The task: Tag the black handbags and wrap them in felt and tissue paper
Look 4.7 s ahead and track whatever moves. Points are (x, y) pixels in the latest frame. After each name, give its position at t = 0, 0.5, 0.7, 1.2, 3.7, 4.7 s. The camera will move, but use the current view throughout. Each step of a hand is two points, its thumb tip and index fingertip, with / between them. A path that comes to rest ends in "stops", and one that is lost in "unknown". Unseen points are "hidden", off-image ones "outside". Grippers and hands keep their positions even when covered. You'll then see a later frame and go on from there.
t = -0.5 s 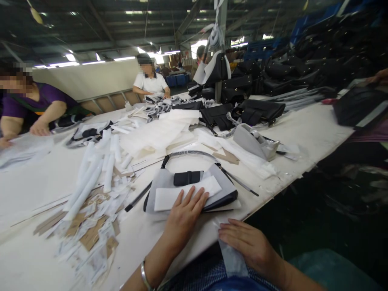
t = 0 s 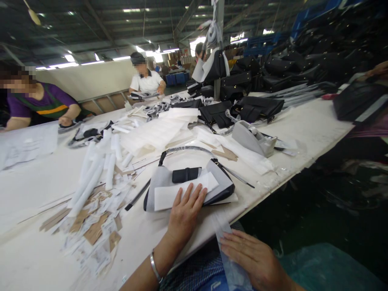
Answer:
translucent tissue paper strip: (230, 257) (211, 200) (207, 190) (208, 186) (208, 182) (207, 182)
left hand: (194, 204)/(206, 190) (200, 205)/(206, 194) (201, 204)/(205, 193) (200, 201)/(204, 191) (190, 200)/(207, 191) (204, 199)/(208, 189)
right hand: (235, 257)/(220, 250) (216, 192)/(202, 193) (209, 180)/(204, 185) (203, 182)/(207, 182) (281, 148)/(278, 152) (203, 177)/(208, 176)

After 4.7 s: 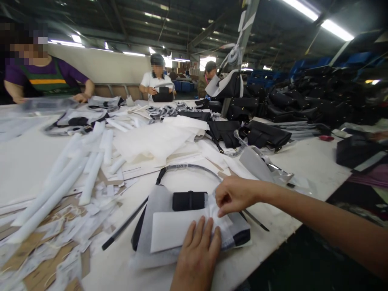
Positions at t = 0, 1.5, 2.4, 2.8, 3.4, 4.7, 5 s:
left hand: (215, 244)/(219, 229) (213, 238)/(217, 229) (215, 247)/(219, 232) (217, 258)/(221, 241) (214, 258)/(222, 238) (157, 245)/(174, 227) (157, 247)/(174, 228)
right hand: (219, 216)/(223, 214) (209, 202)/(212, 194) (207, 198)/(205, 193) (217, 220)/(199, 194) (217, 230)/(200, 187) (230, 254)/(215, 241) (205, 282)/(200, 264)

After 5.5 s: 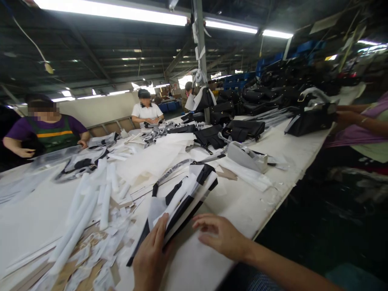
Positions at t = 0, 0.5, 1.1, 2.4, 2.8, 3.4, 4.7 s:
black handbag with white felt and tissue wrapping: (179, 202) (180, 202) (174, 198) (185, 197) (204, 197) (209, 215) (217, 218)
translucent tissue paper strip: (194, 186) (197, 186) (185, 182) (199, 175) (219, 182) hidden hidden
translucent tissue paper strip: hidden hidden (202, 223) (212, 257) (195, 226) (180, 199) (206, 228)
left hand: (165, 236)/(166, 217) (163, 234)/(167, 214) (158, 231)/(152, 212) (166, 230)/(168, 210) (190, 228)/(193, 212) (207, 242)/(211, 228) (208, 247)/(211, 238)
right hand: (198, 235)/(195, 230) (250, 172)/(249, 176) (208, 217)/(205, 204) (201, 226)/(184, 220) unknown

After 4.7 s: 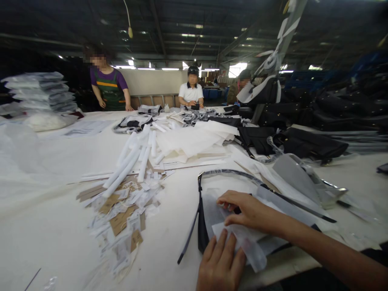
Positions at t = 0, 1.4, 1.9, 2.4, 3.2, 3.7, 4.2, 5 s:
translucent tissue paper strip: (239, 234) (213, 192) (212, 191) (210, 191) (216, 191) (212, 184) (219, 210) (226, 225)
right hand: (224, 219)/(218, 206) (209, 172)/(209, 172) (205, 169)/(207, 171) (210, 180)/(215, 182) (221, 183)/(220, 184) (213, 170)/(212, 172) (226, 217)/(220, 218) (248, 248)/(234, 244)

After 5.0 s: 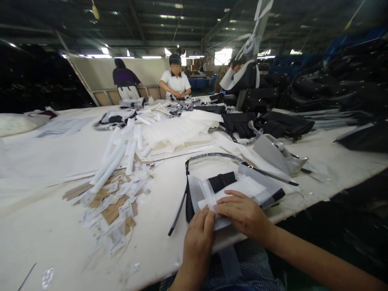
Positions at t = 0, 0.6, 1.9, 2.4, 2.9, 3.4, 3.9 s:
translucent tissue paper strip: (208, 198) (208, 197) (203, 194) (231, 257) (233, 265) (226, 231) (215, 209)
left hand: (210, 223)/(214, 212) (212, 224)/(217, 211) (217, 226)/(224, 216) (218, 229)/(225, 216) (216, 227)/(224, 216) (218, 230)/(223, 216) (211, 230)/(216, 222)
right hand: (224, 211)/(214, 210) (233, 232)/(220, 227) (212, 186)/(203, 183) (237, 250)/(224, 246) (240, 270)/(226, 265) (236, 229)/(222, 227) (214, 205)/(214, 209)

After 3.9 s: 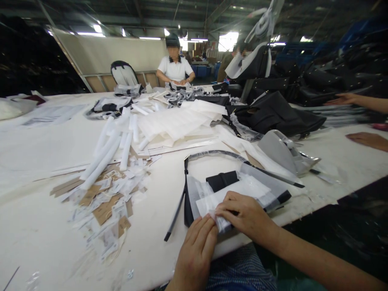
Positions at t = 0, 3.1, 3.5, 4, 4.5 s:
translucent tissue paper strip: (217, 215) (212, 206) (213, 210) (207, 212) (208, 211)
right hand: (217, 210)/(216, 214) (323, 211)/(309, 205) (228, 226)/(230, 219) (214, 216)/(213, 210) (212, 215)/(213, 206)

